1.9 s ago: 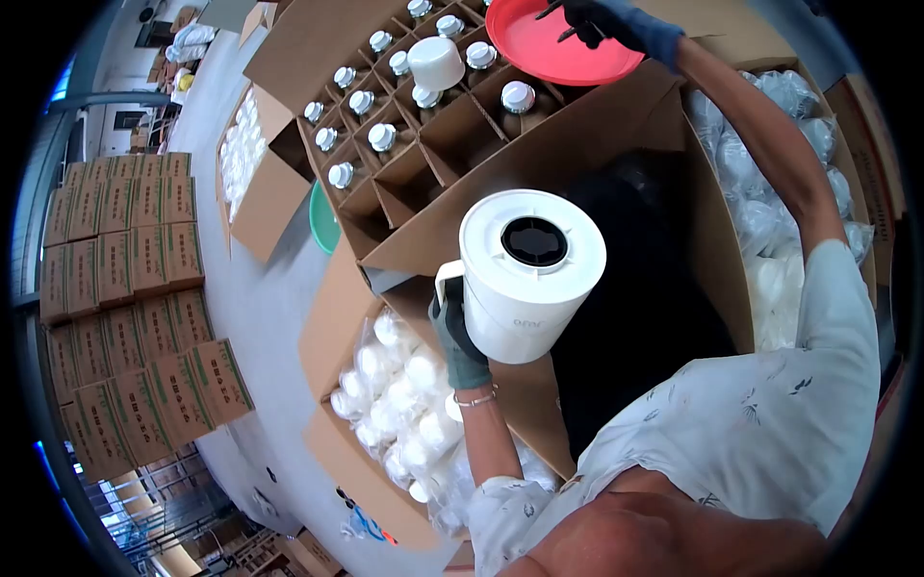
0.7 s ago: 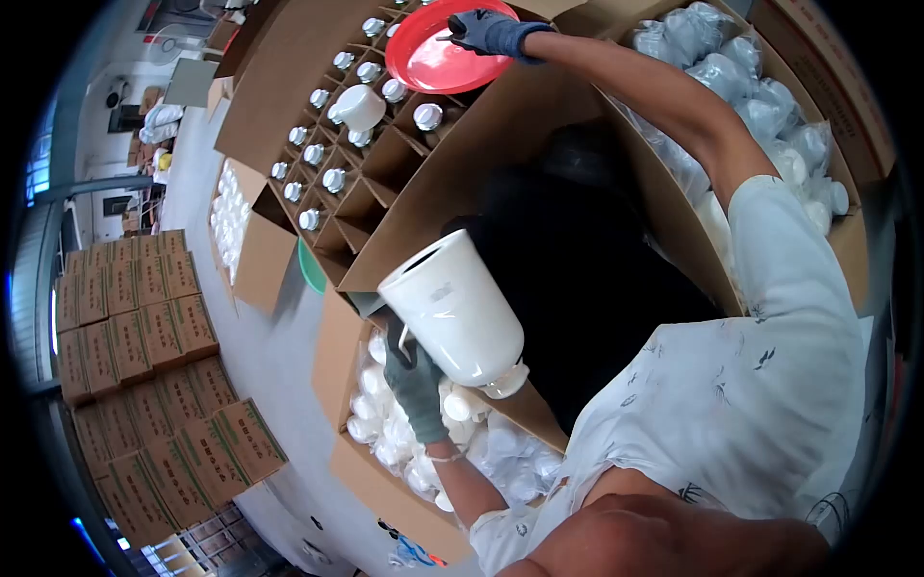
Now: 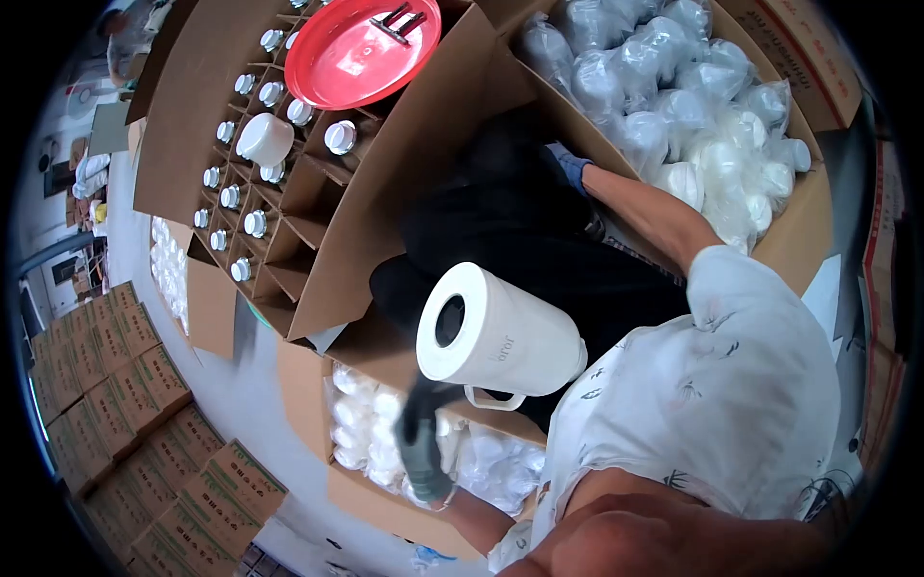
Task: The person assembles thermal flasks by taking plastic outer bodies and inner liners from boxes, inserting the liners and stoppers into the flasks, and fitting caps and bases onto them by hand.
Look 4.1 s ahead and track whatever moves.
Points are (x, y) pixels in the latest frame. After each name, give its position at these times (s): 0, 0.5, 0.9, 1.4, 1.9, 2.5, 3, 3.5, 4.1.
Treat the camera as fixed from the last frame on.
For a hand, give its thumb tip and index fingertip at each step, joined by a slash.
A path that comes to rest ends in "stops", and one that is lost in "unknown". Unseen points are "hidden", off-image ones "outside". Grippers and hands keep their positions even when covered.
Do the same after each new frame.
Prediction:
white thermal flask: (505, 335) (505, 335) (408, 351) (391, 378) (541, 355) (548, 342) stops
white cup cap: (264, 138) (262, 149) (279, 185) (505, 270) (457, 301) (475, 304) (475, 304) (475, 304) (469, 290)
clear plastic bag: hidden hidden hidden hidden hidden (634, 71) (280, 190) (373, 243) (533, 331)
left hand: (428, 403)/(422, 377) (443, 388)/(409, 366) (451, 387)/(404, 374) (422, 362)/(382, 349) (569, 397)/(579, 362) (451, 244)/(442, 184) (335, 209)/(323, 189) (390, 318)/(373, 299) (568, 447)/(565, 425)
right hand: (522, 161)/(517, 153) (265, 185)/(239, 149) (274, 217)/(229, 170) (538, 274)/(486, 258) (696, 52)/(695, 31) (637, 0)/outside (196, 147)/(155, 130) (457, 176)/(437, 153) (649, 354)/(632, 344)

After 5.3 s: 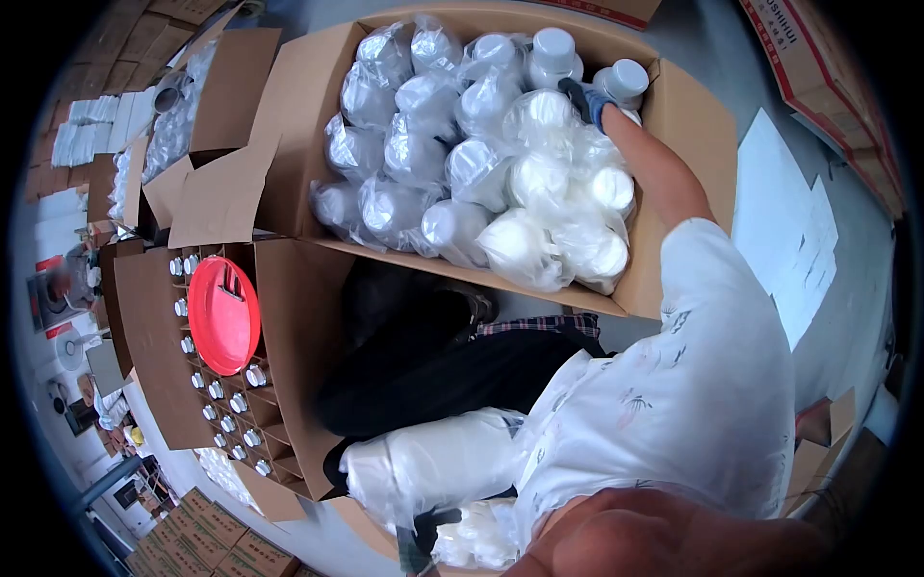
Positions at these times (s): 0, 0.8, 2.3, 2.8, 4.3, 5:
white thermal flask: (440, 462) (554, 49) hidden hidden hidden hidden
white cup cap: (370, 473) (531, 31) hidden hidden hidden hidden
clear plastic bag: (433, 464) (557, 49) hidden hidden hidden hidden
grey thermal flask body: (554, 69) (704, 113) (375, 503) (358, 525) (355, 538) (428, 511)
grey cup cap: (553, 46) (739, 184) hidden hidden (395, 556) (421, 494)
round grey flask base: hidden hidden (345, 494) (333, 517) hidden (277, 454)
silver glass liner with white stopper: (257, 375) (257, 375) (257, 375) (257, 375) (276, 493) hidden
left hand: (409, 461)/(418, 454) (589, 120)/(570, 107) (363, 527)/(343, 504) (356, 535)/(324, 508) (290, 501)/(274, 489) (464, 505)/(445, 500)
right hand: (557, 81)/(557, 92) (711, 208)/(718, 192) (337, 475)/(311, 464) (339, 518)/(315, 518) (308, 511)/(274, 525) (464, 488)/(404, 470)

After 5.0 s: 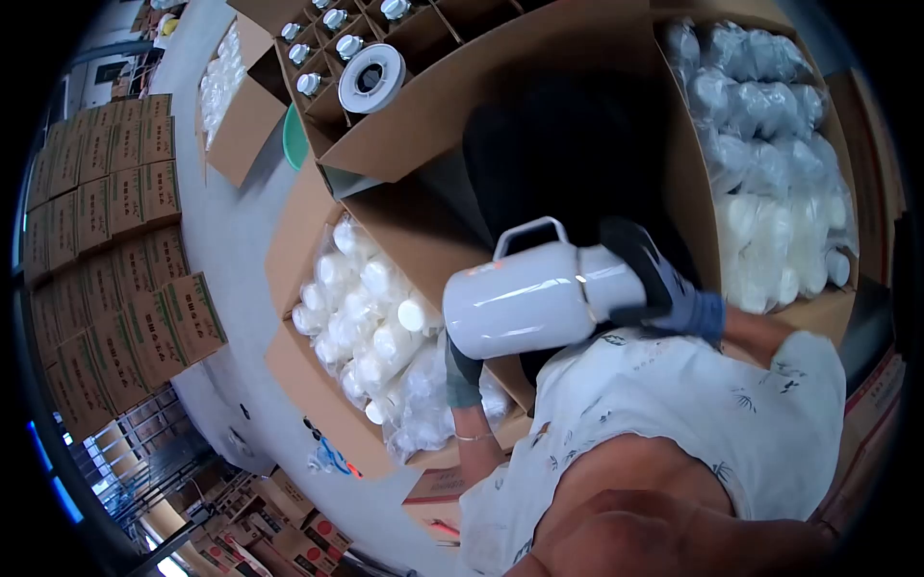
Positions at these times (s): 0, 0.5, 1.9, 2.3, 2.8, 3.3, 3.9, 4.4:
grey thermal flask body: (520, 300) (512, 275) (466, 278) (288, 278) (202, 149) (459, 168) (598, 213) (601, 285)
grey cup cap: (612, 281) (655, 233) (589, 267) stops
left hand: (480, 325)/(466, 301) (477, 296)/(462, 271) unknown
right hand: (613, 320)/(604, 239) (662, 281)/(657, 204) (460, 257)/(425, 160) (405, 192)/(369, 50) (359, 171)/(325, 60) (455, 191)/(426, 37) (566, 252)/(586, 115) (670, 290)/(627, 285)

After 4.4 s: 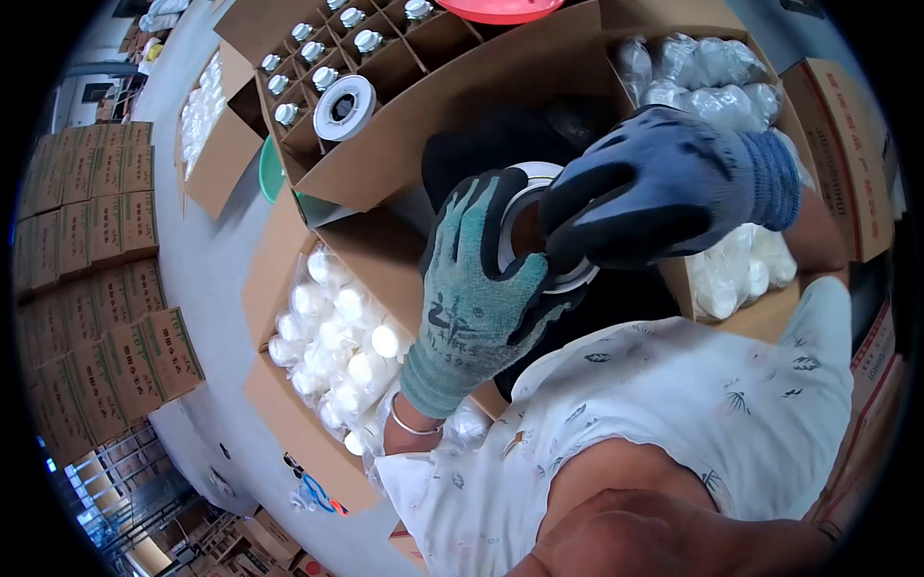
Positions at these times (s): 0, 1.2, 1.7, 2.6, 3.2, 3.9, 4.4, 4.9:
grey thermal flask body: (537, 231) (556, 252) (563, 254) (493, 236) (465, 202) (449, 171) (435, 286) (449, 258)
grey cup cap: (554, 277) (554, 277) (554, 277) (554, 277) (554, 277) (554, 277) (552, 277) (511, 147)
silver glass liner with white stopper: hidden hidden hidden (507, 245) (475, 157) (476, 148) (465, 260) (511, 220)
left hand: (557, 286)/(549, 249) (545, 293)/(562, 218) (550, 295)/(576, 243) (509, 273)/(480, 248) (505, 249)/(481, 225) (485, 208)/(456, 178) (452, 310)/(428, 287) (453, 293)/(437, 271)
right hand: (617, 256)/(572, 251) (593, 280)/(591, 267) (649, 332)/(614, 312) (575, 297)/(576, 115) (495, 208)/(476, 68) (425, 153)/(377, 65) (560, 294)/(518, 244) (532, 156)/(518, 100)

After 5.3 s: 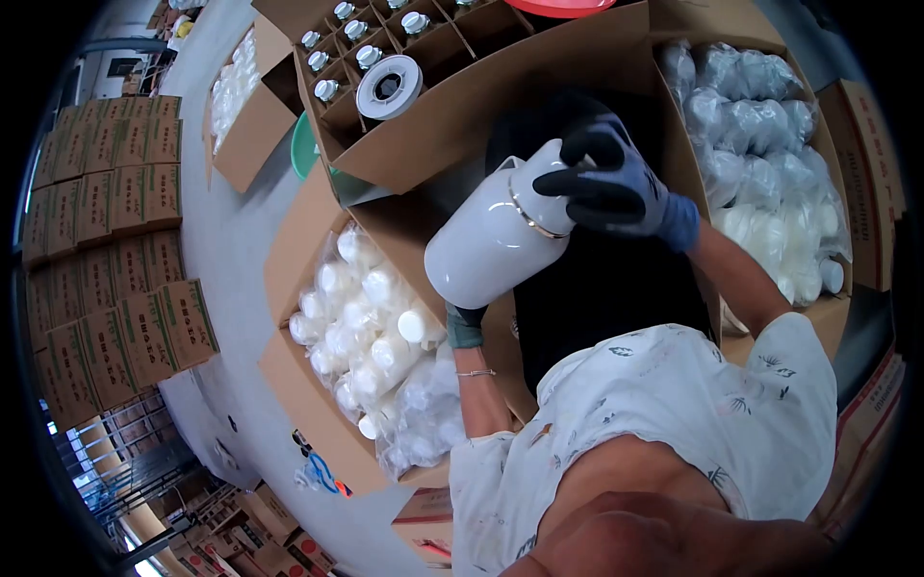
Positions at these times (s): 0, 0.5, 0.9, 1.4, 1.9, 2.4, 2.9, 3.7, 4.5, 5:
grey thermal flask body: (491, 242) (444, 192) (569, 240) (562, 232) (562, 232) (588, 252) (591, 241) (630, 270) (628, 209) (628, 171)
grey cup cap: (554, 185) (560, 164) (596, 298) hidden hidden hidden hidden (573, 305) (543, 267) (507, 181)
round grey flask base: (388, 87) (388, 87) (388, 87) (400, 72) (502, 57) (560, 206) (572, 190) (689, 244) (693, 180) (705, 171)
left hand: (490, 284)/(478, 262) (383, 221)/(373, 198) (558, 181)/(550, 177) (407, 94)/(391, 86) (554, 111)/(514, 41) (565, 253)/(563, 190) (588, 240)/(572, 167) (588, 245)/(595, 231) (580, 172)/(584, 165) (622, 197)/(654, 174)
right hand: (576, 215)/(549, 180) (588, 136)/(551, 141) (599, 153)/(601, 144) (529, 101)/(504, 57) (521, 59)/(480, 18) (560, 150)/(535, 123) (540, 168)/(521, 172) (682, 244)/(675, 194) (687, 172)/(672, 142) (669, 138)/(649, 106)

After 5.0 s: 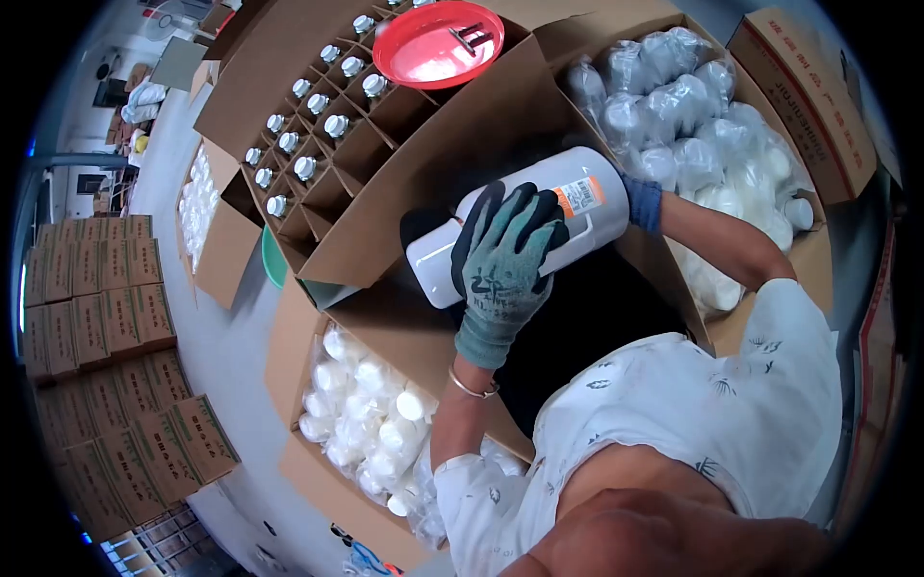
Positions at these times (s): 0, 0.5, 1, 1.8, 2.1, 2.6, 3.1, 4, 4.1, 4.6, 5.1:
metal pronged key tool: (469, 38) (469, 38) hidden hidden hidden (497, 216) (455, 53) stops
grey thermal flask body: (552, 213) (488, 229) (447, 286) (450, 308) (467, 307) (457, 281) (529, 314) (530, 323) stops
grey cup cap: (437, 265) hidden hidden hidden hidden hidden (462, 255) (471, 262) stops
round grey flask base: (614, 190) (525, 174) (448, 239) (467, 292) (502, 284) (485, 243) hidden hidden hidden hidden hidden
clear plastic bag: hidden hidden hidden hidden hidden hidden hidden (345, 371) (349, 336) (357, 204) (388, 227)
left hand: (534, 251)/(553, 221) (413, 254)/(407, 228) (374, 289)/(386, 277) (402, 269)/(412, 260) (414, 282)/(418, 274) (376, 300)/(375, 284) (493, 317)/(477, 281) (268, 361)/(271, 340) (242, 322)/(258, 284) (364, 240)/(343, 228) (393, 288)/(390, 282)
right hand: (572, 172)/(548, 148) (504, 146)/(474, 120) (451, 46)/(449, 35) (493, 298)/(467, 308) (502, 283)/(481, 287) (478, 193)/(474, 196) (442, 179)/(418, 159) (335, 330)/(333, 312) (318, 296)/(315, 292) (375, 214)/(320, 182) (457, 223)/(418, 173)

